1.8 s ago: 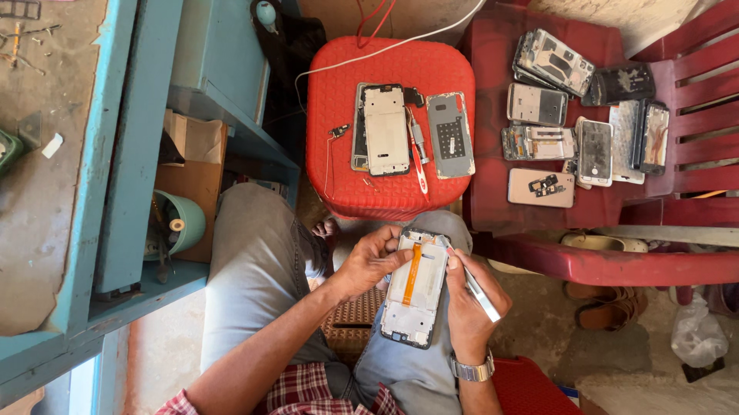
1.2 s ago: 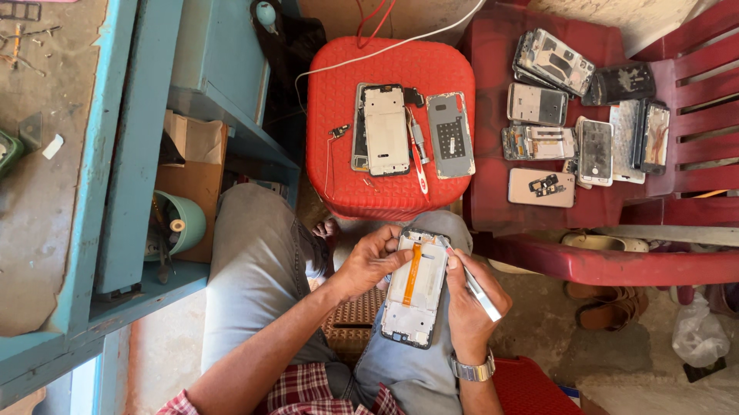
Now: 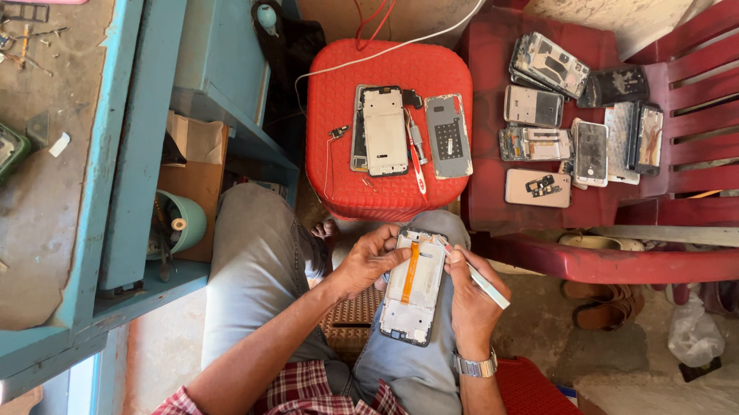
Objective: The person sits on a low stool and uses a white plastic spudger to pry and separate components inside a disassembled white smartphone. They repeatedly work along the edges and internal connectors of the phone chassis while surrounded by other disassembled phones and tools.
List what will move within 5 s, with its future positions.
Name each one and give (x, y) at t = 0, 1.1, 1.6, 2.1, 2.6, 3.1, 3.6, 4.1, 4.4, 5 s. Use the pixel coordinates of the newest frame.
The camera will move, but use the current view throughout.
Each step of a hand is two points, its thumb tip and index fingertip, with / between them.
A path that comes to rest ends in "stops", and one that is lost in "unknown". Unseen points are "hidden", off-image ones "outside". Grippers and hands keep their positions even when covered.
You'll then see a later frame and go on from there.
white phone chassis with orange ribbon cable: (413, 286) (415, 287) (415, 286) (414, 285) (397, 284) stops
slim silver-white blade tool: (477, 276) (468, 286) (477, 278) (476, 275) (476, 299) (477, 299) (476, 300) (477, 297) stops
right hand: (456, 254)/(457, 246) (449, 260)/(457, 252) (456, 256)/(459, 248) (457, 255)/(458, 247) (460, 283)/(462, 268) (461, 282)/(460, 272) (457, 282)/(459, 271) (460, 279)/(459, 270) stops

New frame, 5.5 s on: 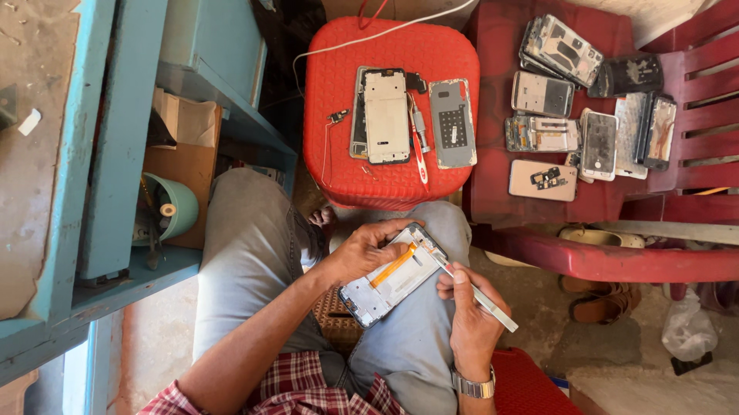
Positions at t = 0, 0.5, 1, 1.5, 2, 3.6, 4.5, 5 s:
white phone chassis with orange ribbon cable: (393, 274) (392, 275) (395, 277) (394, 250) (359, 151) (402, 125) stops
slim silver-white blade tool: (475, 293) (471, 298) (465, 302) (491, 297) (489, 296) (441, 165) (413, 156) (411, 162)
left hand: (405, 248)/(421, 227) (406, 249)/(420, 228) (406, 249)/(419, 229) (389, 221)/(385, 190) (352, 121)/(340, 93) (426, 185)/(433, 185) (394, 162)/(407, 175) (400, 170)/(411, 190)
right hand: (459, 273)/(455, 264) (453, 278)/(453, 267) (447, 280)/(452, 267) (481, 289)/(480, 269) (472, 281)/(485, 263) (422, 188)/(431, 182) (438, 149)/(453, 150) (416, 116)/(425, 105)

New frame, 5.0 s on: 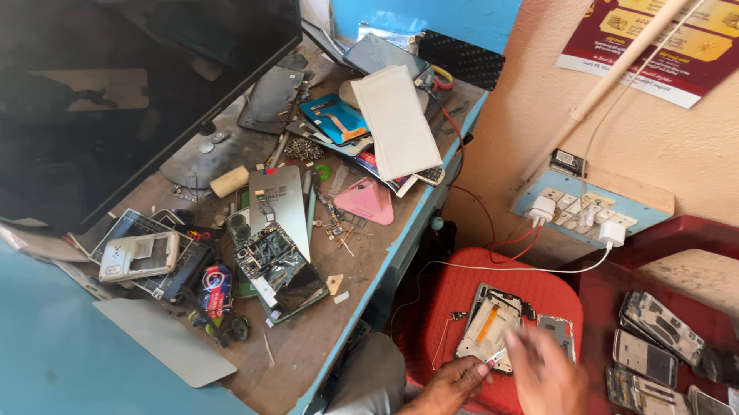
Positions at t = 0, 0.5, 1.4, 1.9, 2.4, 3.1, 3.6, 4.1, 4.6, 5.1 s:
slim silver-white blade tool: (493, 361) (493, 350) (504, 358) (508, 365) (502, 372) (494, 384) outside stops
flat white packet: (396, 122) (395, 119) (490, 39) (440, 33) (398, 59) (398, 59) hidden hidden hidden hidden
right hand: (512, 336)/(519, 329) (409, 162)/(452, 122) (506, 60)/(508, 69) (471, 52)/(475, 45) (457, 96)/(469, 65) (496, 398)/(491, 386) outside/(479, 413) stops

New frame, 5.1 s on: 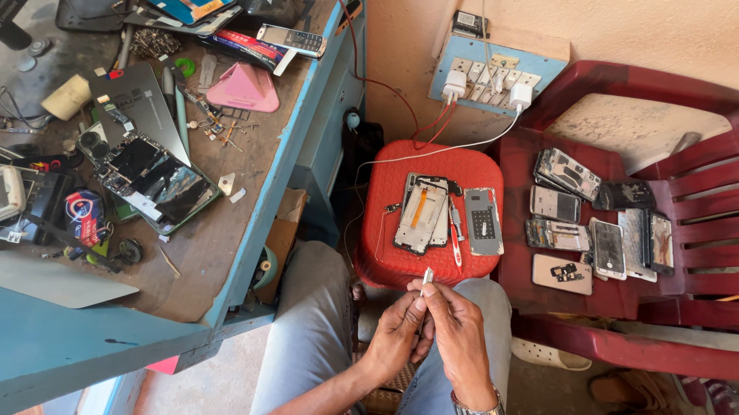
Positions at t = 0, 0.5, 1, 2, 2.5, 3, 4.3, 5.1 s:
slim silver-white blade tool: (425, 285) (424, 284) (426, 284) (423, 283) (420, 289) (294, 337) (242, 352) (231, 350)
left hand: (420, 300)/(432, 315) (419, 300)/(430, 316) (420, 296)/(436, 310) (421, 296)/(433, 311) (395, 305)/(408, 296) (358, 333)/(359, 311) (348, 351)/(339, 331) (339, 339)/(341, 329)
right hand: (429, 287)/(411, 287) (428, 288)/(412, 287) (439, 287)/(416, 284) (432, 286)/(411, 286) (419, 281)/(405, 282) (300, 345)/(301, 329) (255, 370)/(257, 351) (268, 359)/(261, 351)

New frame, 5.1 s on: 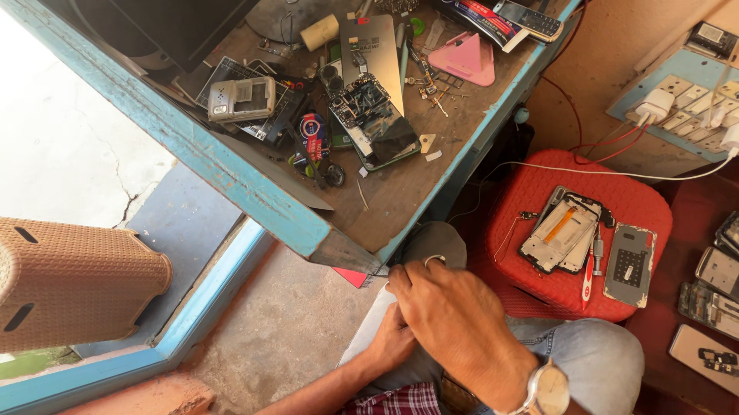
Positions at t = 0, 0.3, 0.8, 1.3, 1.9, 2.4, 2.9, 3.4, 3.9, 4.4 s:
slim silver-white blade tool: (385, 277) (382, 277) hidden hidden (400, 276) (474, 317) (484, 326) (515, 328) (534, 325) (572, 343)
left hand: (430, 320)/(433, 312) (430, 319)/(435, 315) (429, 317)/(434, 309) (430, 314)/(433, 324) (424, 314)/(429, 304) (445, 310)/(456, 307) (460, 311)/(467, 322) (316, 321)/(317, 330) (285, 355)/(293, 353) (245, 324)/(256, 303)
right hand: (413, 299)/(409, 289) (413, 295)/(412, 288) (416, 297)/(411, 281) (404, 290)/(401, 279) (429, 291)/(423, 280) (486, 326)/(482, 315) (492, 335)/(488, 325) (530, 340)/(512, 331) (545, 337)/(530, 330) (573, 348)/(563, 328)

